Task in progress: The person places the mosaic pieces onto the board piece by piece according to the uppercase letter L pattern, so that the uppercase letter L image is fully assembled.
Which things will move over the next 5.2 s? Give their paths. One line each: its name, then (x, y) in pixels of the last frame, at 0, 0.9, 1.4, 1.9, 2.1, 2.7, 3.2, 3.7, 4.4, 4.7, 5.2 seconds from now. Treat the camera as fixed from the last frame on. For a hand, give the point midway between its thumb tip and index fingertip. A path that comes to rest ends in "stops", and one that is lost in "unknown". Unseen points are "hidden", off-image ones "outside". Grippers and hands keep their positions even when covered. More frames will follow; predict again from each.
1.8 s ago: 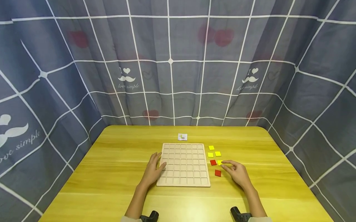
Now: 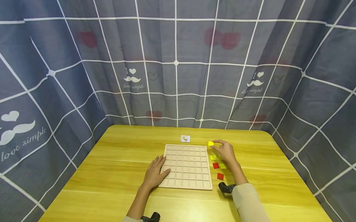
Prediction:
yellow square tile: (211, 144) (181, 151) stops
yellow square tile: (221, 157) (221, 157) (221, 157) (221, 157) (221, 157) (221, 157) (220, 156) (202, 148) (181, 156) stops
right hand: (211, 145) (180, 152) (179, 153) (196, 149) (207, 149) (221, 157) (220, 157) (202, 150) (180, 158) stops

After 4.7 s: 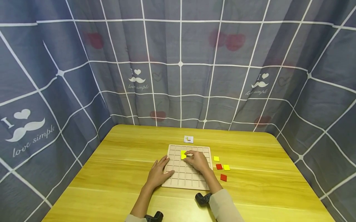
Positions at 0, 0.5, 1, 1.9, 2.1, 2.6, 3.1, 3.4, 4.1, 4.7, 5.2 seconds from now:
yellow square tile: (216, 158) (216, 158) (216, 159) (216, 159) (216, 158) (214, 155) (193, 155) (185, 160) (183, 162) stops
right hand: (183, 158) (183, 158) (204, 153) (216, 159) (217, 160) (214, 156) (192, 157) (184, 161) (182, 164) (184, 164) (214, 162)

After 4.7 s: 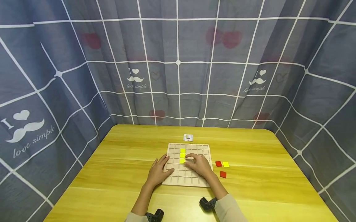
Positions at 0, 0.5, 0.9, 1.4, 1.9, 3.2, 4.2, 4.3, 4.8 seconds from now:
yellow square tile: (226, 164) (226, 164) (226, 164) (225, 164) (223, 159) (183, 165) stops
right hand: (183, 162) (213, 160) (228, 165) (226, 166) (224, 162) (182, 167) stops

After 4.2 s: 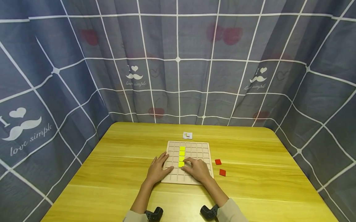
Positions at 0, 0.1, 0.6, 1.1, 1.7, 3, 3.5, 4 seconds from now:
red square tile: (218, 162) (218, 162) (218, 162) (218, 162) (218, 162) (202, 156) (189, 163) (188, 164)
right hand: (181, 167) (181, 167) (182, 166) (199, 159) (218, 161) (202, 159) (189, 165) (188, 167)

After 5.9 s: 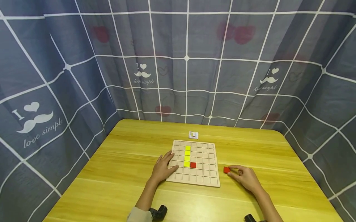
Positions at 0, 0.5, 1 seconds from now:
red square tile: (226, 170) (209, 161) (201, 165)
right hand: (228, 172) (210, 164) (200, 167)

